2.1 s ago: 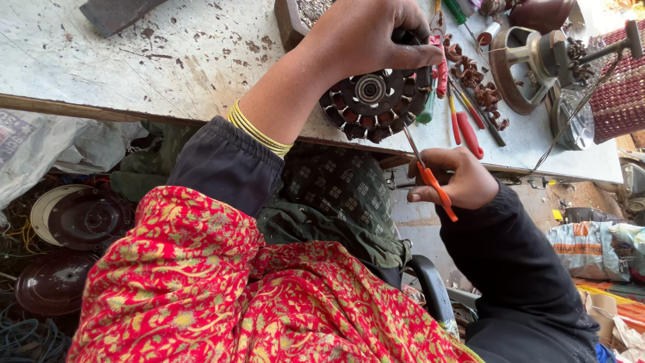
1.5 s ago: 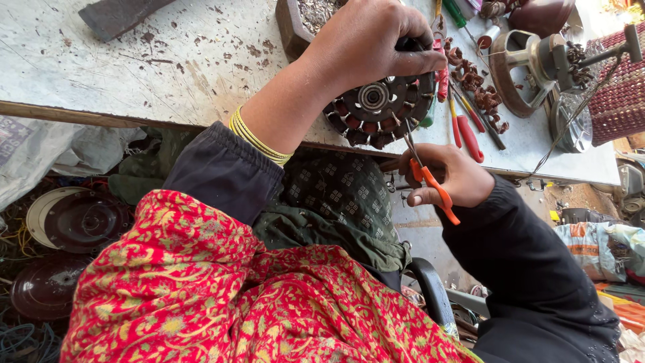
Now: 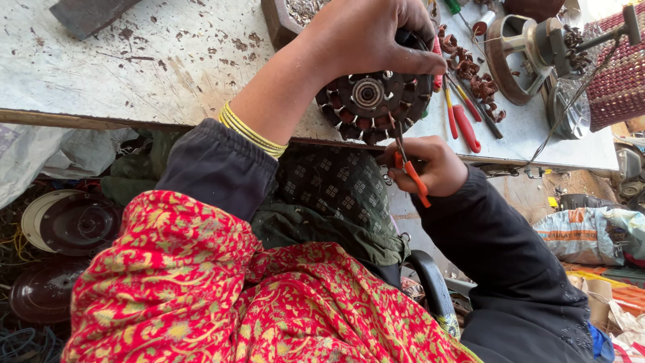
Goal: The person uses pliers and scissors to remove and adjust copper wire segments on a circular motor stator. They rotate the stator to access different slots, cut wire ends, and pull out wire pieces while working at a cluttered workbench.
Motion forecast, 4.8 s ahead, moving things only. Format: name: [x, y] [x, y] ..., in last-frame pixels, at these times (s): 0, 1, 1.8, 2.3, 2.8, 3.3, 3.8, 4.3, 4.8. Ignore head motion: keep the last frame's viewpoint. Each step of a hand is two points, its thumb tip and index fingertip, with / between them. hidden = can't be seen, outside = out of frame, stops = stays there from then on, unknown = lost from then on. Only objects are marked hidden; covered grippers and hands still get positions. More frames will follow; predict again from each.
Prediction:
orange-handled scissors: [405, 161] [363, 191] [380, 193] [378, 189] [394, 187] [385, 183] [381, 182] [383, 188] [369, 184]
right hand: [395, 178]/[389, 163] [344, 213]/[351, 195] [357, 223]/[363, 194] [355, 217]/[367, 187] [388, 222]/[370, 198] [360, 211]/[372, 176] [356, 214]/[371, 186] [359, 214]/[369, 184] [347, 192]/[356, 188]

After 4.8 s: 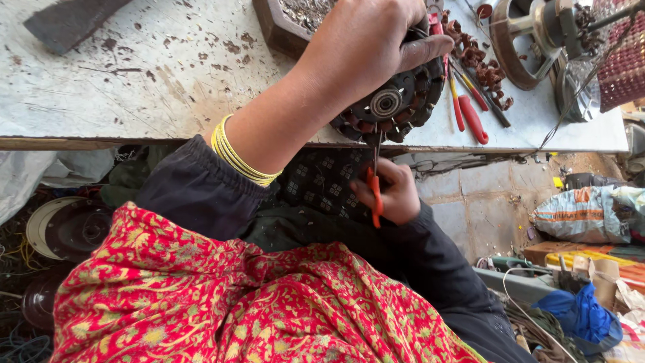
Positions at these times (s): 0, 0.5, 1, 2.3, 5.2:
round black motor stator with copper windings: [386, 86] [386, 95] [392, 99] [393, 73] [397, 89]
orange-handled scissors: [375, 178] [359, 178] [361, 173] [362, 197] [365, 174]
left hand: [447, 46]/[416, 25] [443, 60]/[422, 43] [446, 52]/[414, 34] [409, 18]/[390, 2] [407, 43]/[391, 37]
right hand: [352, 187]/[362, 182] [337, 198]/[347, 182] [341, 184]/[353, 178] [339, 221]/[348, 191] [344, 175]/[362, 162]

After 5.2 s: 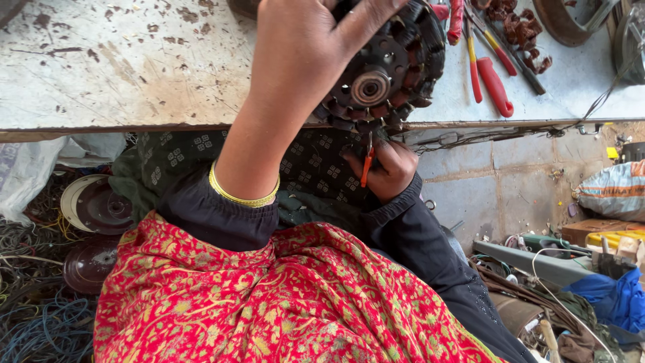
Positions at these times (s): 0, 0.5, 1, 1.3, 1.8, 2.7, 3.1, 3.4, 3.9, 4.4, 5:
round black motor stator with copper windings: [376, 67] [372, 60] [372, 61] [375, 66] [373, 63] [375, 60] [365, 49] [354, 27] stops
orange-handled scissors: [368, 156] [368, 167] [365, 163] [369, 169] [362, 162] [366, 160] [358, 156] [357, 154] [351, 143] [355, 141] [350, 135]
left hand: [393, 2]/outside outside outside outside outside outside [421, 110]/outside [406, 142]/[365, 62] [375, 140]/[358, 119] [371, 140]/[365, 131] [374, 199]/[348, 100]
right hand: [346, 157]/[365, 142] [339, 191]/[353, 159] [336, 181]/[358, 149] [344, 204]/[351, 162] [342, 172]/[349, 163] [344, 169]/[349, 160] [331, 176]/[346, 143] [334, 178]/[347, 125] [338, 150]/[363, 113] [330, 156]/[359, 116] [330, 150]/[358, 107]

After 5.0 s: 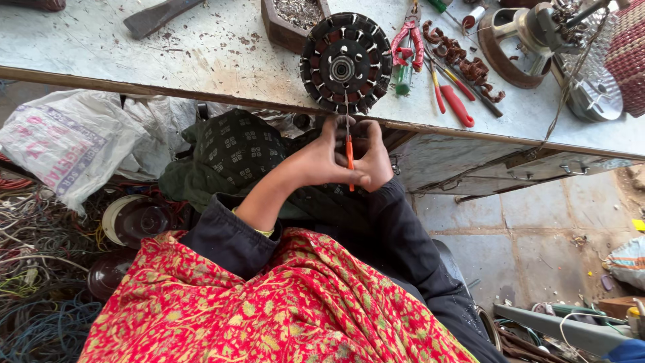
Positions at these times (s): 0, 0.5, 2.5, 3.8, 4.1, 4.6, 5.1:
round black motor stator with copper windings: [346, 64] [346, 64] hidden hidden [357, 76] [356, 70] [350, 75]
orange-handled scissors: [349, 143] [350, 136] [341, 182] [358, 166] [355, 149] [359, 150] [353, 153]
right hand: [335, 156]/[356, 129] [330, 153]/[339, 143] [328, 201]/[329, 173] [337, 183]/[347, 162] [335, 160]/[352, 149] [337, 166]/[355, 150] [332, 161]/[347, 150]

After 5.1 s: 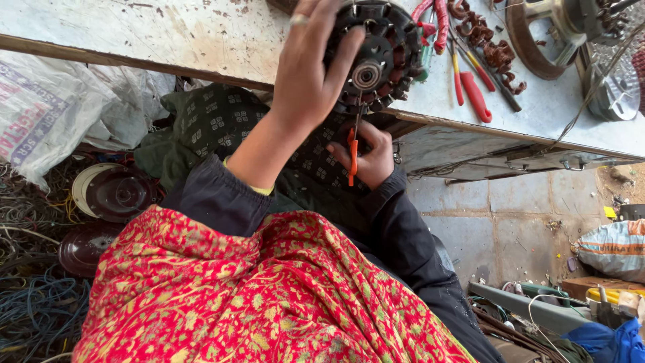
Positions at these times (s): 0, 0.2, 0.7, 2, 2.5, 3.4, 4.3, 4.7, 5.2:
round black motor stator with copper windings: [369, 59] [346, 21] stops
orange-handled scissors: [355, 140] [352, 138] [345, 133] [345, 131] [342, 113] [348, 110] [351, 103] [347, 114] [339, 102]
left hand: [361, 43]/outside [348, 131]/[317, 90] [364, 175]/[343, 119] [363, 168]/[336, 107] [360, 141]/[351, 134] [362, 140]/[348, 122] [360, 125]/[348, 110] [356, 112]/[355, 101] [344, 102]/[345, 101]
right hand: [330, 148]/[347, 136] [329, 147]/[339, 128] [321, 145]/[335, 136] [322, 149]/[331, 121] [319, 124]/[335, 121] [323, 127]/[339, 118] [330, 118]/[349, 107] [332, 117]/[358, 107] [332, 134]/[349, 105]

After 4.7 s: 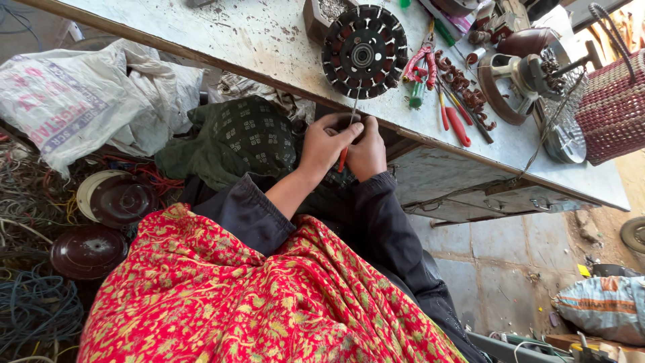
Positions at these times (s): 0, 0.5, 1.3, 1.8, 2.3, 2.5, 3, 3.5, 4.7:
round black motor stator with copper windings: [364, 52] [364, 52] [367, 51] [369, 54] [375, 62] [373, 59] [360, 59] stops
orange-handled scissors: [350, 129] [344, 119] [347, 127] [358, 132] [360, 140] [361, 138] [352, 129] [347, 131] [354, 136]
left hand: [359, 125]/[357, 118] [350, 116]/[350, 118] [354, 43]/outside [347, 46]/[349, 5] [354, 54]/[355, 13] [351, 51]/[354, 9] [361, 148]/[333, 116] [365, 155]/[346, 129] [361, 126]/[361, 123]
right hand: [336, 132]/[358, 127] [334, 146]/[350, 125] [338, 146]/[346, 125] [350, 145]/[354, 125] [343, 148]/[349, 132] [346, 144]/[350, 131] [337, 139]/[343, 124] [335, 138]/[342, 126] [342, 145]/[358, 129]

